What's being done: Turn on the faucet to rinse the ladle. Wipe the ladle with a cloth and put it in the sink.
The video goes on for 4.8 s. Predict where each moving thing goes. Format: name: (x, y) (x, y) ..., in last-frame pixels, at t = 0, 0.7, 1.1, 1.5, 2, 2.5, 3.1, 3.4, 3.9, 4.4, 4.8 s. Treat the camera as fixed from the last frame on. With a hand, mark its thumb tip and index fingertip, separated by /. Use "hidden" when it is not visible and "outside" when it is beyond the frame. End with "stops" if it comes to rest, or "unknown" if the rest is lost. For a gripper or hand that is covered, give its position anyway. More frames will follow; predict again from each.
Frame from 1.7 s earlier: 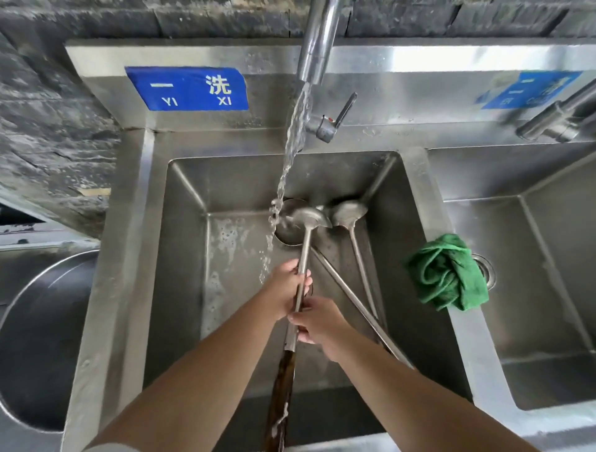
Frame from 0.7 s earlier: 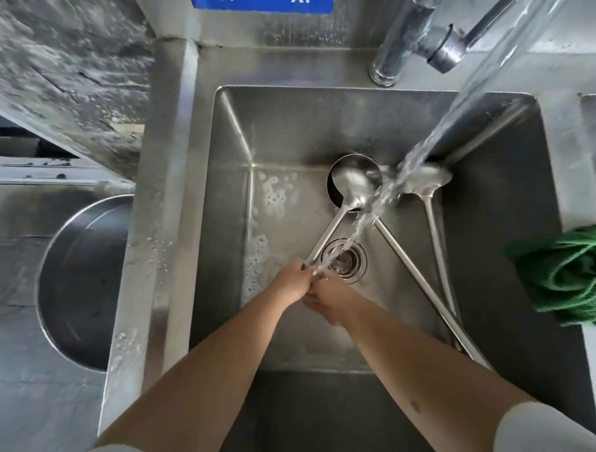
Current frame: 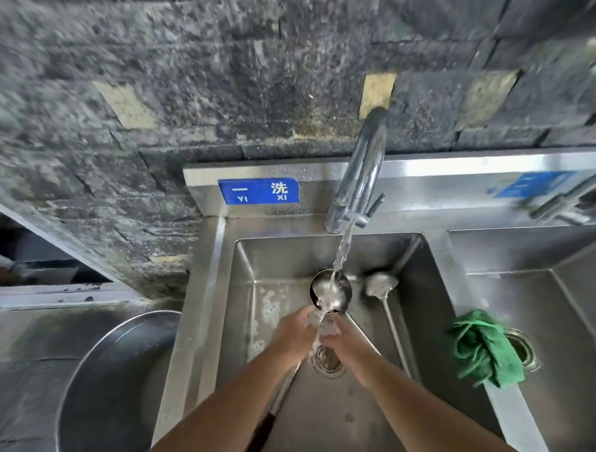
steel ladle with dark wooden handle: (300, 359) (320, 328) (320, 328) (320, 328) (320, 328) (320, 328) (320, 328) (320, 328) (320, 328) (320, 328) (316, 347)
green cloth: (486, 348) (486, 348) (486, 348) (486, 348) (486, 348) (486, 348) (486, 348) (486, 348) (486, 348) (470, 328) (468, 327)
left hand: (315, 321)/(316, 306) (344, 227)/(332, 196) (333, 228)/(333, 204) unknown
right hand: (318, 342)/(324, 313) (348, 236)/(366, 191) (354, 236)/(367, 195) (357, 233)/(356, 189) (351, 249)/(343, 200) (353, 290)/(349, 236) (405, 393)/(413, 318) (439, 399)/(446, 332) (449, 366)/(461, 315) (450, 341)/(456, 312) (457, 341)/(453, 308)

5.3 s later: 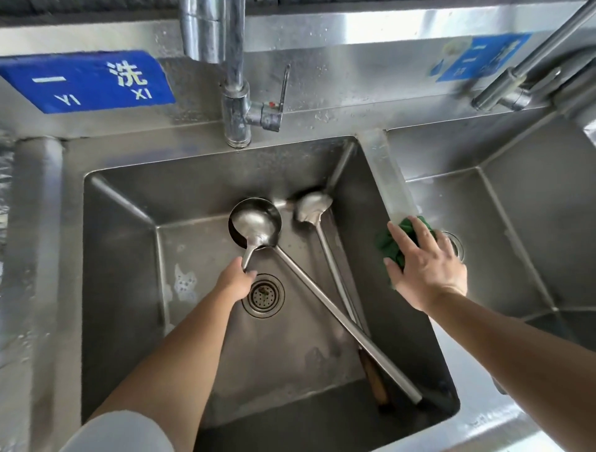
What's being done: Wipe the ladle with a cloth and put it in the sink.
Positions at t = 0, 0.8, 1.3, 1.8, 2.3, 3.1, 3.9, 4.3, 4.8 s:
steel ladle with dark wooden handle: (238, 280) (255, 321) (258, 353) (302, 352) (456, 196) (351, 273) hidden hidden hidden
green cloth: (406, 240) (424, 243) (574, 298) hidden hidden hidden hidden hidden (552, 265)
left hand: (254, 271)/(247, 270) (314, 284)/(309, 287) (357, 363)/(357, 363) outside unknown
right hand: (387, 259)/(393, 221) (382, 260)/(395, 221) (512, 259)/(517, 225) unknown

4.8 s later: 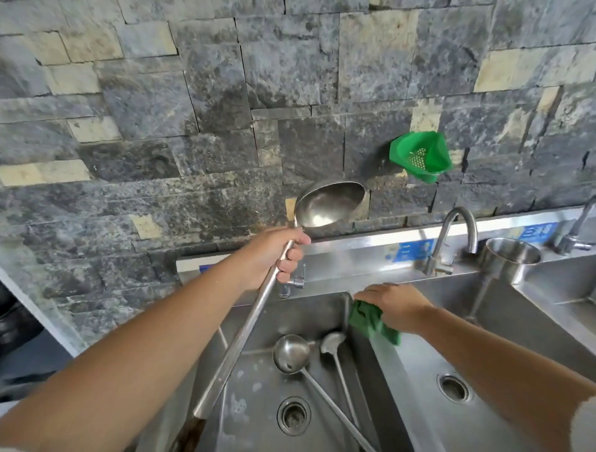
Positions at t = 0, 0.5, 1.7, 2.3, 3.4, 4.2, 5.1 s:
steel ladle with dark wooden handle: (253, 317) (299, 384) (475, 410) (478, 430) (450, 391) stops
all-steel ladle: (335, 410) (335, 410) (335, 410) (335, 410) (335, 410) (319, 446) (242, 423)
green cloth: (374, 321) (390, 371) (393, 366) (393, 366) (378, 349) (375, 343) (372, 340)
left hand: (304, 234)/(308, 240) (336, 322)/(335, 327) (481, 450)/(478, 445) outside (332, 397)/(329, 397) (306, 385)/(305, 381) (268, 379)/(265, 379)
right hand: (384, 305)/(351, 290) (375, 407)/(374, 362) (470, 384)/(468, 382) (470, 430)/(468, 414) (362, 362)/(364, 334) (359, 349)/(360, 329) (368, 348)/(368, 328)

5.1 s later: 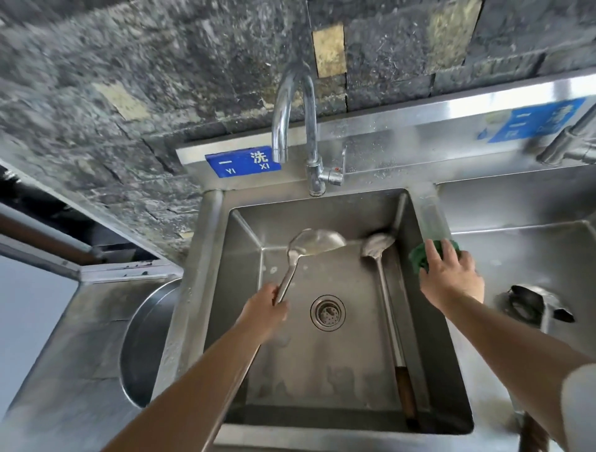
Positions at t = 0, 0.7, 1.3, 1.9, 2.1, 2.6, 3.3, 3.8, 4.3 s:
all-steel ladle: (256, 345) (226, 377) (202, 356) (186, 370) (197, 343) (207, 372) (207, 354) (238, 334) (274, 345)
green cloth: (432, 254) (341, 236) (274, 197) (334, 199) (346, 191) (387, 45) (326, 152) (372, 203) (403, 257)
left hand: (287, 301)/(283, 301) (275, 327)/(271, 329) (240, 327)/(221, 340) (247, 299)/(232, 316) (237, 271)/(237, 244) (238, 252)/(270, 265) (254, 285)/(254, 281) (301, 278)/(317, 269) (339, 288)/(338, 291)
right hand: (424, 268)/(430, 242) (326, 256)/(329, 210) (182, 205)/(200, 159) (269, 255)/(304, 168) (299, 250)/(303, 173) (258, 142)/outside (215, 239)/(227, 144) (314, 277)/(313, 210) (413, 317)/(392, 294)

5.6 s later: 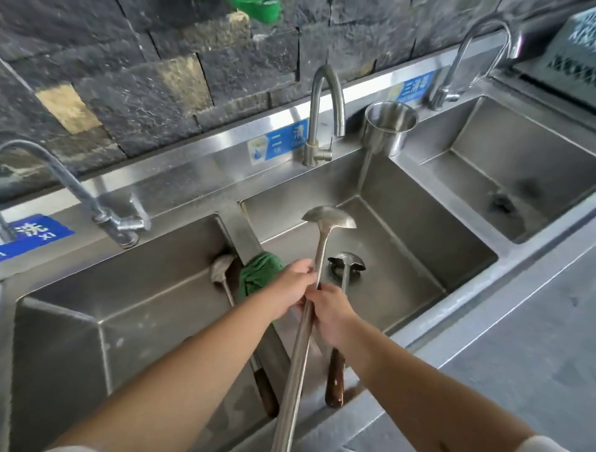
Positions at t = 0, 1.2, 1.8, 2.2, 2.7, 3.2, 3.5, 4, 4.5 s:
all-steel ladle: (304, 336) (345, 323) (334, 298) stops
steel ladle with brown wooden handle: (244, 336) (244, 336) (244, 336) (245, 335) (235, 355) (145, 377) (75, 424) outside outside
green cloth: (260, 275) (260, 275) (260, 275) (261, 275) (262, 278) (257, 274) (258, 283) outside hidden
left hand: (316, 276)/(319, 265) (318, 351)/(313, 340) (235, 337)/(219, 325) (233, 304)/(225, 301) (223, 302)/(225, 301) (169, 327)/(173, 332) (95, 342)/(102, 348) outside outside
right hand: (304, 295)/(298, 293) (317, 308)/(331, 295) (238, 301)/(236, 265) (249, 291)/(238, 262) (248, 289)/(240, 264) (244, 287)/(237, 263) (252, 282)/(243, 266) unknown

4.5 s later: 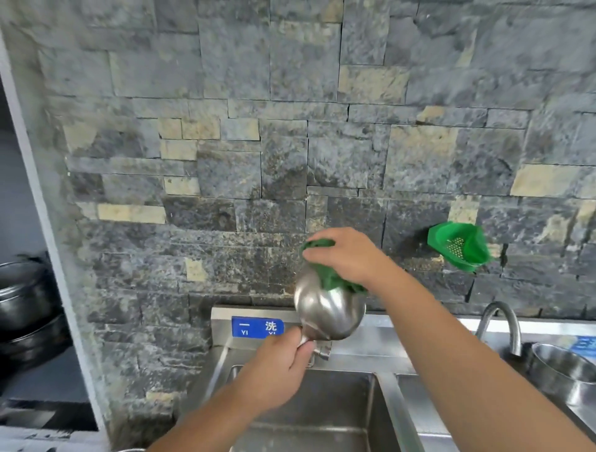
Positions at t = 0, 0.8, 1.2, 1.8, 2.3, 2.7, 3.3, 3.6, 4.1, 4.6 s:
steel ladle with brown wooden handle: (279, 373) (272, 370) (270, 345) (282, 393) (280, 369) (287, 378) outside outside outside outside
green cloth: (333, 268) (320, 309) (368, 308) (349, 286) (341, 391) (384, 414) outside (404, 433) (425, 438) (425, 438)
left hand: (310, 334)/(301, 349) (307, 309)/(307, 306) (295, 310)/(291, 318) (318, 335)/(324, 337) (325, 308)/(321, 308) (339, 313)/(329, 327) (339, 433)/(341, 434) outside (399, 446)/(406, 442) outside
right hand: (301, 253)/(301, 251) (312, 317)/(317, 282) (367, 288)/(383, 268) (307, 301)/(321, 262) (335, 372)/(328, 347) (383, 392)/(389, 384) outside/(396, 435) outside/(390, 421) outside outside

